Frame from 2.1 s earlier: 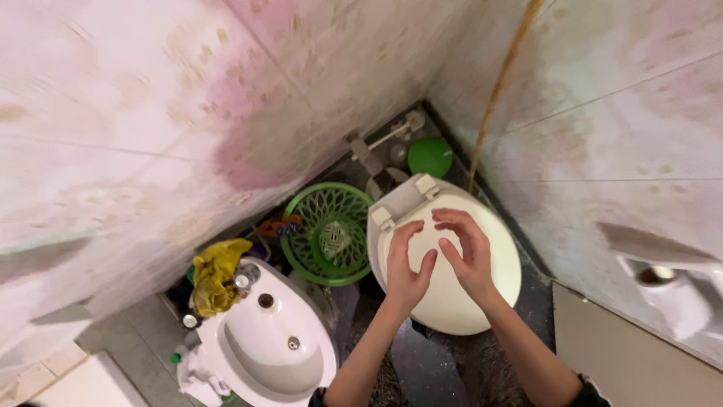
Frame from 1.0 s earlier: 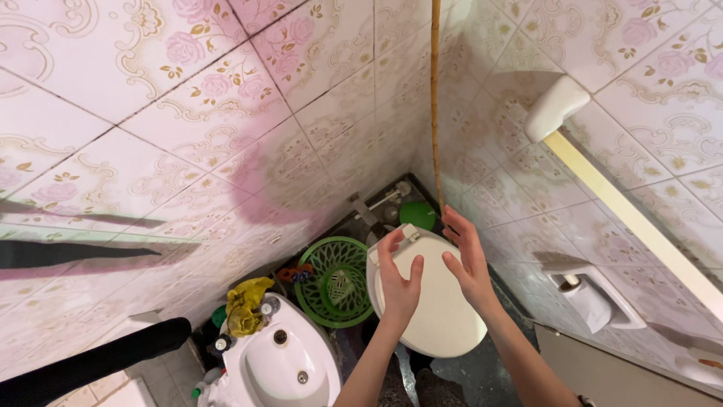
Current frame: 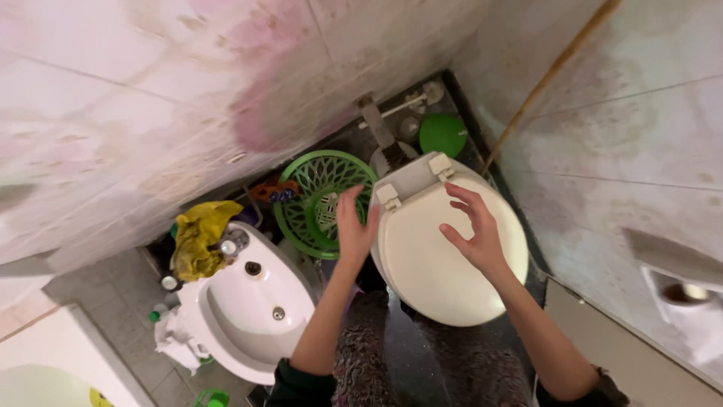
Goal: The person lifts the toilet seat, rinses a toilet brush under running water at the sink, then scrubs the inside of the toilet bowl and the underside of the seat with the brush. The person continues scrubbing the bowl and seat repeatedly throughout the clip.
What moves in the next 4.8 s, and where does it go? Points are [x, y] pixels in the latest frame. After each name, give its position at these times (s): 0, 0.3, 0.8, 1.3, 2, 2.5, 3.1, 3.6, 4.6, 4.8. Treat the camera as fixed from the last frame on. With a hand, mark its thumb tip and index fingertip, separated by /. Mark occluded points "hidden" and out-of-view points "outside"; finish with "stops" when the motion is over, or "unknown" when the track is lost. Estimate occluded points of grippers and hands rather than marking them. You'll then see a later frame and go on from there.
white toilet brush: [403, 106] [403, 106] [403, 106] [387, 123] [339, 290] [395, 332] [397, 370] outside outside outside
cream toilet lid: [452, 251] [452, 251] [452, 251] [452, 251] [452, 251] [452, 251] [451, 247] [441, 194] [383, 90] [383, 90]
left hand: [376, 205]/[360, 187] [359, 169]/[357, 154] [367, 145]/[365, 125] [358, 157]/[358, 154] [337, 301]/[334, 306] [385, 360]/[390, 367] [405, 401]/[412, 405] outside outside outside
right hand: [440, 226]/[449, 189] [442, 210]/[444, 204] [442, 229]/[444, 227] [432, 212]/[435, 213] [516, 296]/[532, 283] [493, 277]/[495, 274] [513, 292]/[512, 290] [536, 198]/[545, 207] outside outside

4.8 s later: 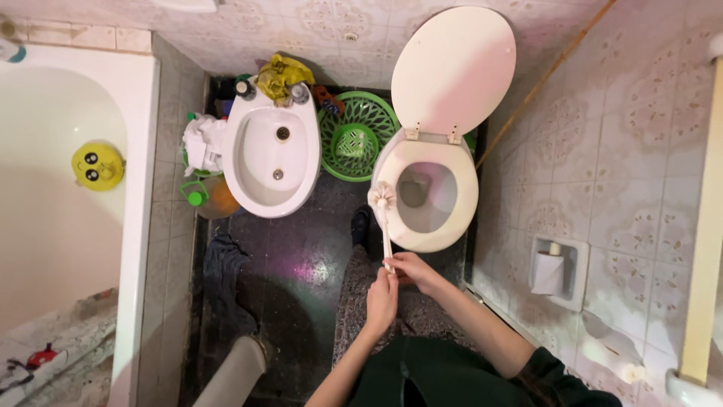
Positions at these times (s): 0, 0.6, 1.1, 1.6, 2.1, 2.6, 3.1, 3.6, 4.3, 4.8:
white toilet brush: [385, 231] [399, 252] [350, 242] [187, 349] outside outside outside outside outside outside
left hand: [391, 273]/[391, 275] [396, 277]/[389, 286] [339, 282]/[337, 289] outside outside outside outside outside outside outside
right hand: [387, 258]/[385, 265] [402, 270]/[401, 277] [375, 274]/[377, 273] [236, 318]/[234, 315] outside outside outside outside outside outside

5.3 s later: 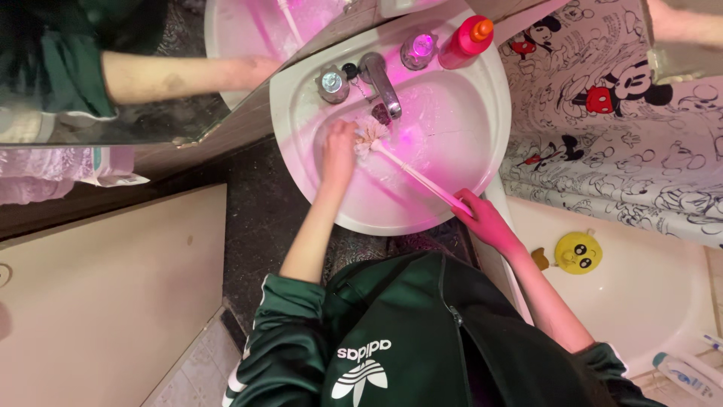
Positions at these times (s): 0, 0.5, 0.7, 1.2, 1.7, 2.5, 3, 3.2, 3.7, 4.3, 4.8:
white toilet brush: [413, 172] [417, 176] [419, 176] [431, 185] [405, 155] [392, 143] [391, 161] [404, 169] [401, 148] [398, 169] [406, 142]
small pale blue soap piece: [343, 133] [336, 134] [332, 128] [362, 152] hidden hidden [352, 115] hidden hidden hidden hidden
left hand: [351, 135]/[356, 127] [340, 136]/[339, 127] [335, 133]/[332, 126] [349, 154]/[352, 141] [344, 177]/[340, 166] [353, 173]/[351, 169] [355, 179]/[352, 172] [358, 180]/[355, 174] stops
right hand: [452, 209]/[454, 201] [460, 213]/[462, 201] [466, 216]/[467, 203] [476, 219]/[479, 208] [432, 167]/[425, 156] [417, 153]/[415, 155] [420, 187]/[416, 171] [436, 205]/[433, 185] [425, 174]/[424, 161] [424, 198]/[420, 187] [432, 170]/[426, 147]

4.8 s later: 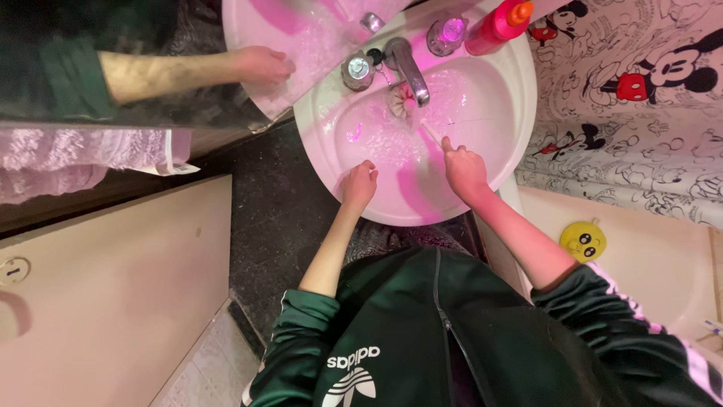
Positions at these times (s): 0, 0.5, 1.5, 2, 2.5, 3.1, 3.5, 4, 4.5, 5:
white toilet brush: [428, 131] [421, 135] [388, 152] [410, 187] [448, 223] [506, 363] outside outside outside outside
small pale blue soap piece: hidden hidden hidden [363, 140] [436, 155] [564, 341] outside outside hidden hidden
left hand: [375, 172]/[371, 168] [373, 167]/[370, 164] [351, 169]/[347, 165] [379, 208]/[379, 202] [411, 239]/[416, 232] [504, 354]/[507, 355] outside outside outside outside/[327, 402]
right hand: [454, 159]/[448, 136] [441, 159]/[436, 154] [413, 183]/[410, 163] [447, 228]/[443, 225] [459, 280]/[461, 285] [462, 383]/[456, 385] [435, 404]/[432, 401] outside [281, 406]/[286, 395] [266, 394]/[268, 382]

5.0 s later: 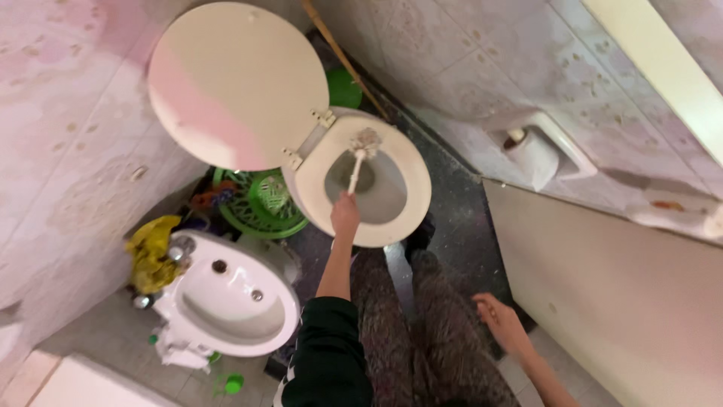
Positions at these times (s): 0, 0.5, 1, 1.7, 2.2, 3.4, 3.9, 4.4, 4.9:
white toilet brush: [354, 181] [366, 174] [365, 190] [366, 174] [376, 187] [386, 210] [383, 205] [332, 163] [329, 183]
left hand: [354, 192]/[349, 195] [362, 185]/[356, 190] [360, 194]/[356, 198] [363, 183]/[357, 188] [373, 194]/[366, 197] [384, 216]/[376, 212] [378, 202]/[371, 201] [338, 174]/[335, 181] [331, 191]/[328, 194]
right hand: [478, 305]/[474, 301] [468, 261]/[465, 255] [455, 251]/[454, 246] [440, 224]/[443, 206] [445, 226]/[448, 199] [468, 235]/[469, 210] [465, 240]/[466, 215] [464, 240]/[464, 216] [458, 244]/[456, 221]

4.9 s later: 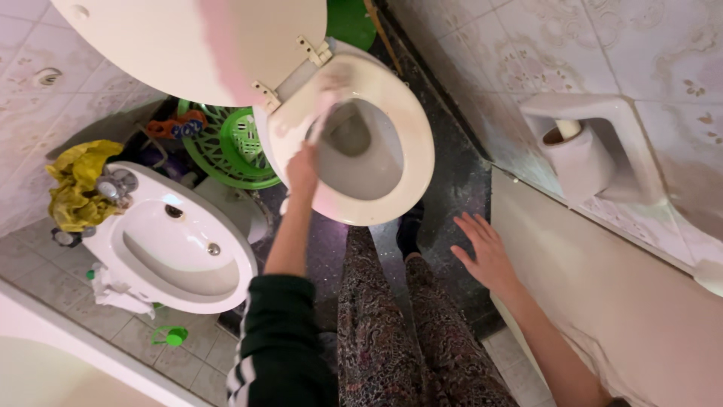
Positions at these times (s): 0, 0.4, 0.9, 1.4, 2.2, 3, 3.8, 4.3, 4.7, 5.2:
white toilet brush: [314, 136] [312, 177] [272, 196] [278, 192] [299, 239] [342, 249] [359, 245] [351, 265] [327, 259] [353, 252]
left hand: [314, 147]/[311, 150] [308, 189]/[300, 189] [274, 206]/[268, 210] [280, 201]/[276, 207] [294, 244]/[285, 245] [339, 255]/[332, 257] [353, 253]/[345, 258] [352, 269]/[344, 274] [326, 261]/[318, 266] [355, 257]/[346, 262]
right hand: [452, 247]/[457, 218] [439, 242]/[442, 213] [429, 249]/[429, 219] [417, 252]/[417, 222] [407, 250]/[406, 222] [446, 254]/[448, 225] [459, 259]/[461, 232] [461, 265]/[463, 237] [449, 266]/[449, 239] [445, 262]/[444, 234]

